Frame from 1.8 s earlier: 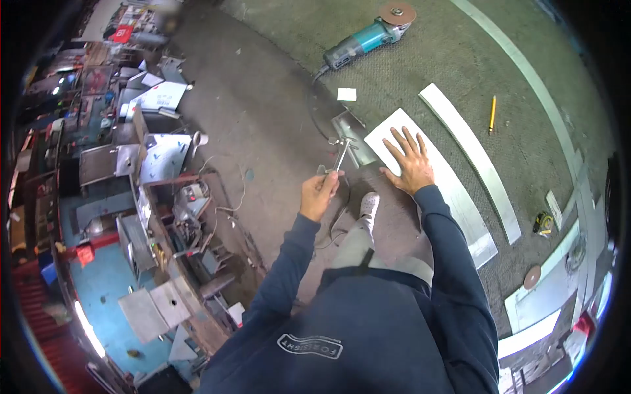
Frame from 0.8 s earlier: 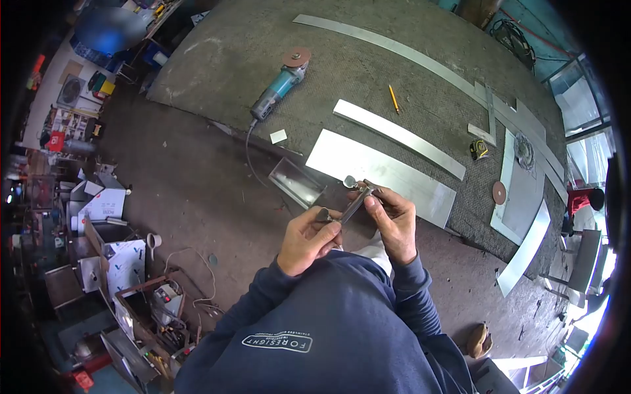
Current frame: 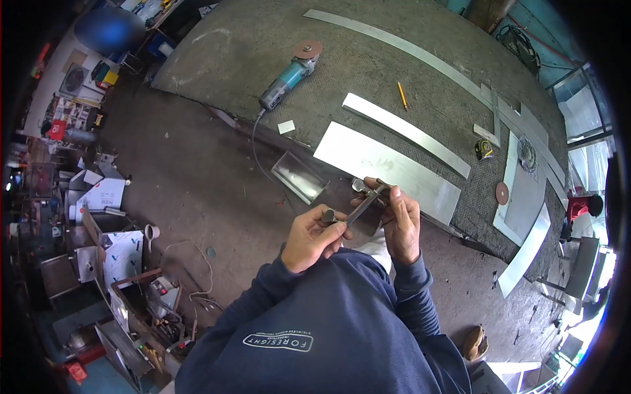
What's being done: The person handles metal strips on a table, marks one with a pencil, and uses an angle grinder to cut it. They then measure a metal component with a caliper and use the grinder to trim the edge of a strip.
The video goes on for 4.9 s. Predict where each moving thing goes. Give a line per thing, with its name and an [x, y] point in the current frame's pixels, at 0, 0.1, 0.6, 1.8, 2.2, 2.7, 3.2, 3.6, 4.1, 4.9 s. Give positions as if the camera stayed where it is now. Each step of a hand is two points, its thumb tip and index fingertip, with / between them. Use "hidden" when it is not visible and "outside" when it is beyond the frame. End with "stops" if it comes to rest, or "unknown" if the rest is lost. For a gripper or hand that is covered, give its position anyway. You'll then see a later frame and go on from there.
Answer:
metal marking gauge sleeve with thumbscrews: [359, 208] [360, 208] [361, 206] [360, 209] [363, 208] [364, 206] [342, 178] [337, 175] [354, 183] [355, 188]
long steel gauge rod with T-shaped end: [363, 205] [363, 205] [363, 201] [366, 204] [368, 204] [368, 201] [345, 170] [337, 168] [353, 175] [357, 176]
left hand: [341, 222]/[344, 218] [341, 222]/[344, 217] [341, 220]/[346, 215] [342, 222]/[345, 217] [346, 221]/[351, 214] [346, 217]/[351, 211] [332, 195]/[336, 193] [326, 193]/[328, 189] [343, 202]/[343, 190] [340, 225]/[351, 198]
right hand: [394, 187]/[368, 181] [396, 187]/[369, 181] [377, 197]/[365, 183] [383, 195]/[366, 182] [396, 189]/[381, 184] [399, 188]/[380, 182] [368, 197]/[358, 179] [364, 195]/[353, 180] [358, 180]/[346, 175] [356, 182]/[344, 177]

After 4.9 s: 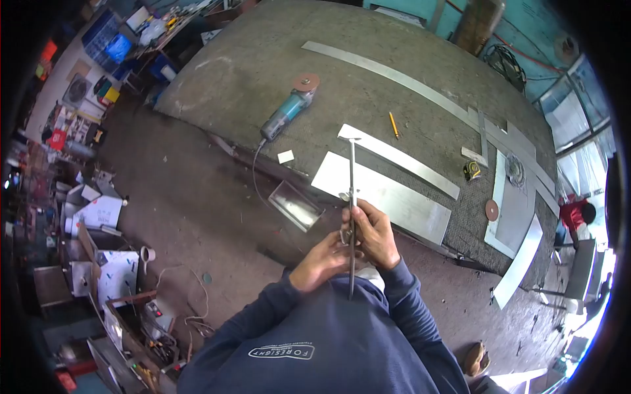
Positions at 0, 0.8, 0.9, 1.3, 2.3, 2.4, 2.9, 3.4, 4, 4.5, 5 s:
metal marking gauge sleeve with thumbscrews: [352, 212] [405, 256] [414, 252] [432, 226] [350, 191] [346, 192] [360, 206] [401, 254] [409, 266] [402, 256] [393, 253]
long steel gauge rod with T-shaped end: [353, 202] [300, 81] [321, 98] [371, 135] [385, 139] stops
left hand: [339, 246]/[348, 222] [290, 25]/[297, 23] [356, 46]/[357, 42] [431, 140]/[430, 134] [302, 109]/[287, 93] [315, 116]/[308, 114] [353, 185]/[355, 189] [386, 246]/[399, 228] [401, 252]/[403, 243] [396, 246]/[394, 238] [378, 243]/[386, 232]
right hand: [353, 206]/[342, 203] [400, 259]/[402, 248] [408, 255]/[412, 243] [430, 230]/[436, 218] [357, 195]/[355, 182] [353, 198]/[351, 182] [355, 213]/[358, 199] [402, 253]/[387, 246] [412, 264]/[395, 257] [406, 253]/[390, 252] [396, 249]/[380, 249]

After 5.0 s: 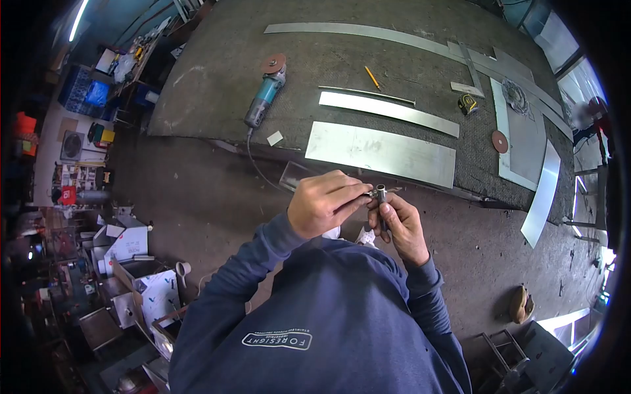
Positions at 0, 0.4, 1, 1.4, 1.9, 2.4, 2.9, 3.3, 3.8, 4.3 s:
metal marking gauge sleeve with thumbscrews: [382, 204] [378, 192] [375, 182] [351, 144] [323, 131] [291, 140] [289, 138] [296, 151] [288, 140] [288, 130]
teal angle grinder: [267, 92] [267, 92] [267, 92] [268, 91] [259, 104] [258, 182] [252, 200] [263, 209] [254, 200] [246, 189]
left hand: [362, 197]/[366, 183] [353, 185]/[357, 174] [285, 134]/[272, 117] [276, 104]/[254, 91] [259, 94]/[260, 101] [240, 176]/[264, 184] [235, 197]/[262, 200] [242, 203]/[268, 212] [251, 194]/[259, 202] [240, 181]/[249, 194]
right hand: [384, 199]/[369, 203] [380, 188]/[366, 192] [373, 178]/[369, 181] [348, 150]/[351, 146] [322, 124]/[310, 116] [285, 133]/[275, 133] [286, 133]/[276, 132] [283, 147]/[289, 139] [295, 133]/[289, 126] [290, 133]/[288, 121]

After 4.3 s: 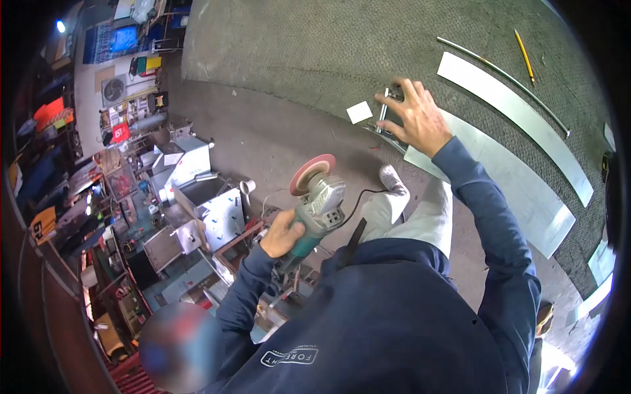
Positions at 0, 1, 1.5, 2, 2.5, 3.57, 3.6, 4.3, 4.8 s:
metal marking gauge sleeve with thumbscrews: [383, 111] [385, 125] [385, 127] [385, 127] [385, 127] [383, 128] [383, 128] [384, 128] hidden
teal angle grinder: [313, 222] [324, 169] [329, 166] [331, 165] [332, 165] [336, 169] [335, 168] [338, 169] [333, 167]
left hand: [302, 224]/[317, 213] [320, 174]/[321, 153] [324, 172]/[325, 147] [326, 171]/[329, 146] [327, 172]/[327, 146] [331, 174]/[339, 147] [331, 174]/[337, 147] [334, 175]/[341, 147] [330, 173]/[334, 146]
right hand: [385, 118]/[384, 94] [383, 130]/[383, 113] [381, 129]/[381, 116] stops

